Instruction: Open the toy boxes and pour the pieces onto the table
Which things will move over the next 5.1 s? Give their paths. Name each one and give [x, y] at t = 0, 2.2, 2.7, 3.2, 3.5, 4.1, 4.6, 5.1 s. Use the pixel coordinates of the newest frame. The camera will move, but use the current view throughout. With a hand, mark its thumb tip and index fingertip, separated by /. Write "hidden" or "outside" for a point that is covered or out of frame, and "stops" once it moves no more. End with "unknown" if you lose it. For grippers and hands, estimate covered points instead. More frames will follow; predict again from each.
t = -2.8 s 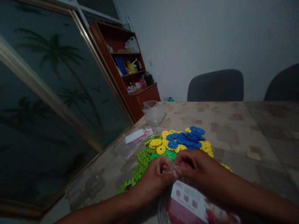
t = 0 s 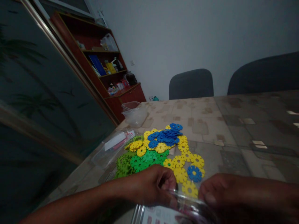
clear plastic box of red toy pieces: [171, 215] [160, 212] [159, 211] [156, 213] [157, 215] [158, 215] [171, 210] [171, 174]
left hand: [181, 213]/[171, 197] outside/[179, 192] outside/[178, 190] [181, 215]/[176, 187] [184, 223]/[179, 194] outside/[179, 194] [182, 199]/[187, 184] [149, 202]/[142, 140]

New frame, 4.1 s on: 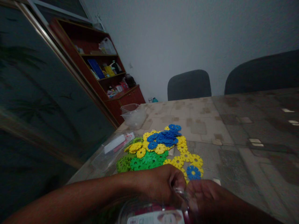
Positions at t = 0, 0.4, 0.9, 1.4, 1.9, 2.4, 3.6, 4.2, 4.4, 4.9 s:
clear plastic box of red toy pieces: [158, 216] [171, 210] [170, 175] [171, 176] [168, 171] [161, 168] [158, 157] [163, 156] [165, 156] [169, 155]
left hand: outside/[178, 194] [180, 199]/[186, 184] [148, 203]/[141, 142] [159, 170]/[145, 143] [168, 170]/[146, 141] [169, 167]/[147, 138] [172, 155]/[153, 133] [168, 147]/[156, 133] [168, 148]/[154, 131] [157, 153]/[142, 139]
right hand: [183, 206]/[186, 207] [193, 185]/[194, 192] [193, 149]/[193, 152] [190, 169]/[181, 165] [179, 169]/[169, 158] [162, 163]/[156, 156] [159, 145]/[155, 143] [157, 140]/[155, 140] [156, 140]/[154, 140] [197, 144]/[187, 142]

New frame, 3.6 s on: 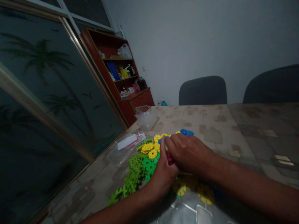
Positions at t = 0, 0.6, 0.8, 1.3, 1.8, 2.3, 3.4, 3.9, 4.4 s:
clear plastic box of red toy pieces: [171, 160] [177, 160] [179, 160] [183, 160] [184, 162] [183, 162] [197, 204] [197, 203] [187, 211]
left hand: [187, 160]/[167, 136] [183, 152]/[169, 136] [184, 152]/[168, 134] [171, 156]/[155, 141] [183, 159]/[159, 137] [181, 163]/[160, 141] outside/[167, 176] [197, 170]/[193, 164] [225, 215]/[206, 184]
right hand: [173, 148]/[169, 146] [171, 143]/[169, 143] [170, 143]/[168, 143] [214, 152]/[203, 149] [210, 162]/[201, 156] [209, 164]/[199, 156] [226, 187]/[211, 184] [231, 193]/[216, 195] [225, 209]/[214, 201]

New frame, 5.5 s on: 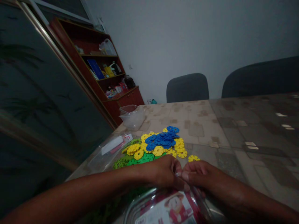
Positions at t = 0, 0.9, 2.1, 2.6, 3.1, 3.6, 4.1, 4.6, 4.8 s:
clear plastic box of red toy pieces: [167, 211] [165, 210] [167, 201] [166, 213] [163, 217] [165, 212] [170, 213] [178, 213] [176, 211]
left hand: [193, 196]/[178, 185] [189, 208]/[180, 185] [181, 179]/[173, 168] [177, 190]/[172, 181] [179, 200]/[173, 188] [169, 204]/[161, 187] [163, 210]/[159, 187] [163, 213]/[155, 189] [149, 212]/[150, 193]
right hand: [180, 175]/[189, 185] [185, 182]/[183, 187] [205, 202]/[204, 201] [181, 179]/[183, 184] [181, 189]/[184, 190] [187, 187]/[188, 188] [184, 182]/[190, 183] [168, 192]/[172, 190] [168, 192]/[171, 189]

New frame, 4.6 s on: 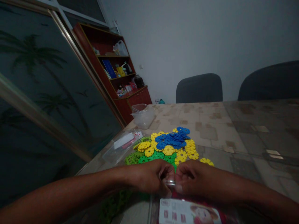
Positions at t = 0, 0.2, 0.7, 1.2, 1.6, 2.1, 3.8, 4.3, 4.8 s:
clear plastic box of red toy pieces: [192, 212] [190, 209] [186, 208] [188, 209] [189, 208] [194, 203] [159, 176] [165, 177] [170, 179]
left hand: [177, 209]/[167, 186] [164, 206]/[163, 189] [162, 201]/[160, 184] [159, 202]/[161, 189] [164, 204]/[158, 189] [161, 184]/[159, 185] unknown
right hand: [181, 190]/[185, 189] [180, 191]/[183, 188] [178, 190]/[180, 187] [174, 189]/[176, 183] [167, 183]/[172, 182] [167, 172]/[171, 175] [167, 166]/[160, 165] [161, 153]/[162, 162] [185, 168]/[171, 164]

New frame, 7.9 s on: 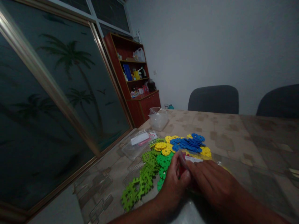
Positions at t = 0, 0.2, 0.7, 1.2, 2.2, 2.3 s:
clear plastic box of red toy pieces: [191, 168] [190, 168] [182, 167] [201, 178] [189, 172] [187, 168]
left hand: [191, 170]/[185, 152] [193, 173]/[183, 151] [189, 169]/[175, 150] [188, 184]/[176, 152] [168, 165]/[168, 149] [168, 161]/[166, 148]
right hand: [201, 180]/[184, 164] [201, 181]/[183, 165] [195, 167]/[182, 159] [210, 173]/[201, 165] [236, 189]/[215, 179] [228, 186]/[211, 176]

